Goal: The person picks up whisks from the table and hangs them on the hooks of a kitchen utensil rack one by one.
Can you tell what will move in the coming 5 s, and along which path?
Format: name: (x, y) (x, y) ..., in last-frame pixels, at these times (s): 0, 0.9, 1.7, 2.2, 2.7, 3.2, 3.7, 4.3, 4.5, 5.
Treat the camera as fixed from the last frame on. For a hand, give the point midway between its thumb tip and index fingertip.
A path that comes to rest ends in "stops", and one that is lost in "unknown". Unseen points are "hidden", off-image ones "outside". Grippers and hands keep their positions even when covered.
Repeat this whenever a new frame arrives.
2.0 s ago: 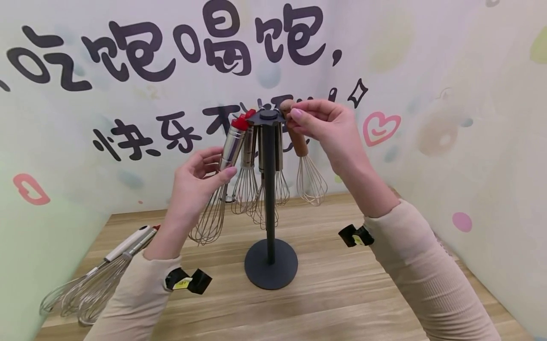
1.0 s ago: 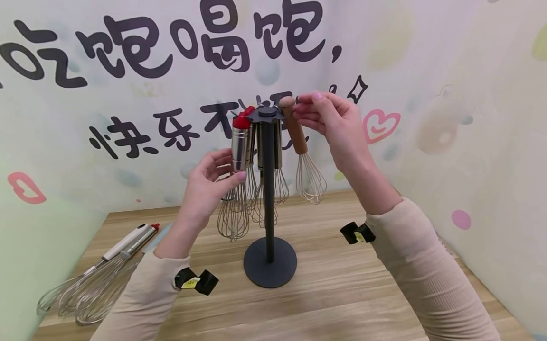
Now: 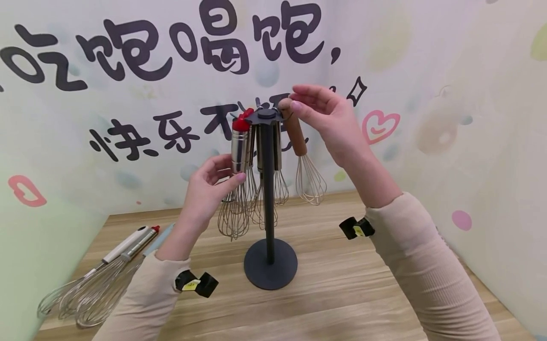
wooden-handled whisk: (301, 153) (301, 153) (300, 153) (299, 158) (299, 167) (299, 167) (299, 167) (298, 168) (302, 171) (301, 164)
right hand: (292, 98) (290, 103) (288, 108) (280, 111) (277, 115) (288, 103) (281, 106) (280, 112) (281, 112) (279, 117)

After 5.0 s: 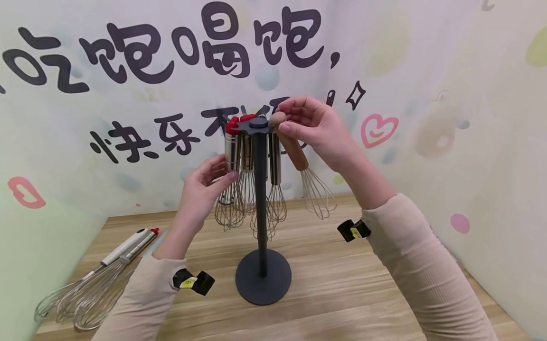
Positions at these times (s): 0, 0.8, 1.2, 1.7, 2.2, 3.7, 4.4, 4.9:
black utensil rack: (262, 214) (261, 216) (261, 217) (261, 218) (261, 218) (253, 216) (246, 212) (244, 211)
wooden-handled whisk: (302, 167) (299, 177) (296, 179) (297, 180) (297, 180) (283, 183) (259, 185) (259, 185)
left hand: (232, 164) (230, 164) (231, 166) (229, 170) (241, 179) (252, 184) (244, 180) (241, 179)
right hand: (280, 120) (279, 119) (289, 102) (283, 112) (285, 111) (282, 116) (277, 120) (273, 120)

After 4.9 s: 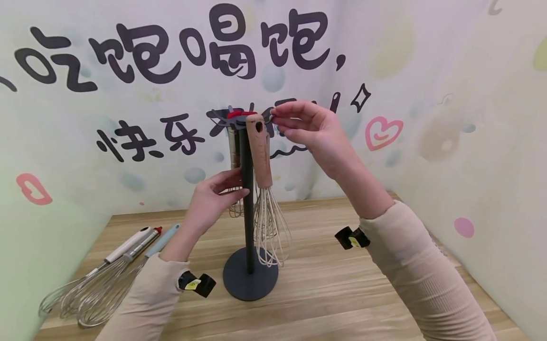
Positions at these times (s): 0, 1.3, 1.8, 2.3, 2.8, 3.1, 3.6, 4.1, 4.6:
light blue-handled whisk: (144, 261) (144, 261) (144, 261) (144, 261) (150, 258) (148, 258) (149, 256) (147, 254) (149, 247)
left hand: (246, 180) (173, 202) (159, 230) (153, 239) (150, 246) (152, 248) (155, 249) (154, 248) (153, 240)

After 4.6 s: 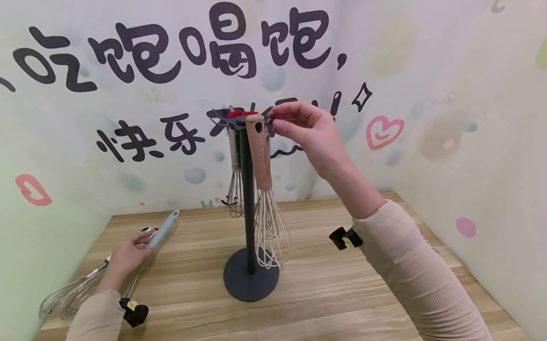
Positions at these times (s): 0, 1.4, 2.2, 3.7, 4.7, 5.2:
light blue-handled whisk: (149, 248) (161, 186) (184, 182) (191, 179) stops
left hand: (153, 240) (165, 170) (189, 165) (197, 162) stops

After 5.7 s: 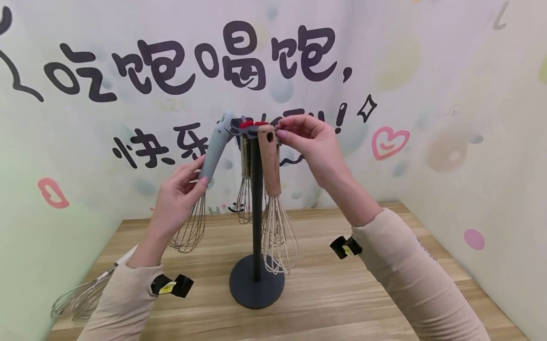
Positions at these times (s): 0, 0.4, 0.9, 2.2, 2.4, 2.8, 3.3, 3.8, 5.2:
light blue-handled whisk: (203, 185) (201, 185) (205, 184) (223, 187) (225, 186) (223, 185) (222, 184) (221, 181) (227, 182)
left hand: (206, 167) (207, 169) (211, 170) (224, 179) (225, 180) (223, 179) (222, 177) (221, 175) (187, 190)

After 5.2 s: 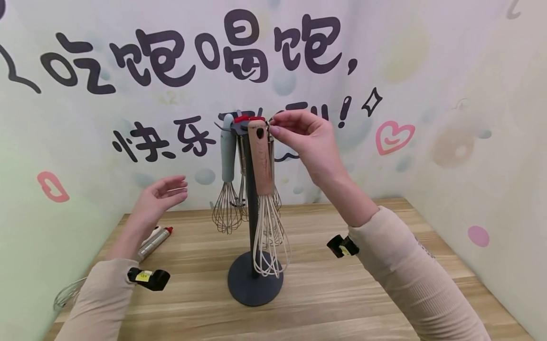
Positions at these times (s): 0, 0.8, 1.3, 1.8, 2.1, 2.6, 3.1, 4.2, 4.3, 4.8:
large steel whisk with red tip: (138, 257) (138, 257) (138, 257) (138, 257) (138, 257) (135, 259) (138, 258) (138, 256) (139, 253) (141, 238)
left hand: (187, 185) (154, 214) (142, 231) (137, 240) (139, 242) (146, 244) (148, 246) (148, 244) (148, 242) (151, 224)

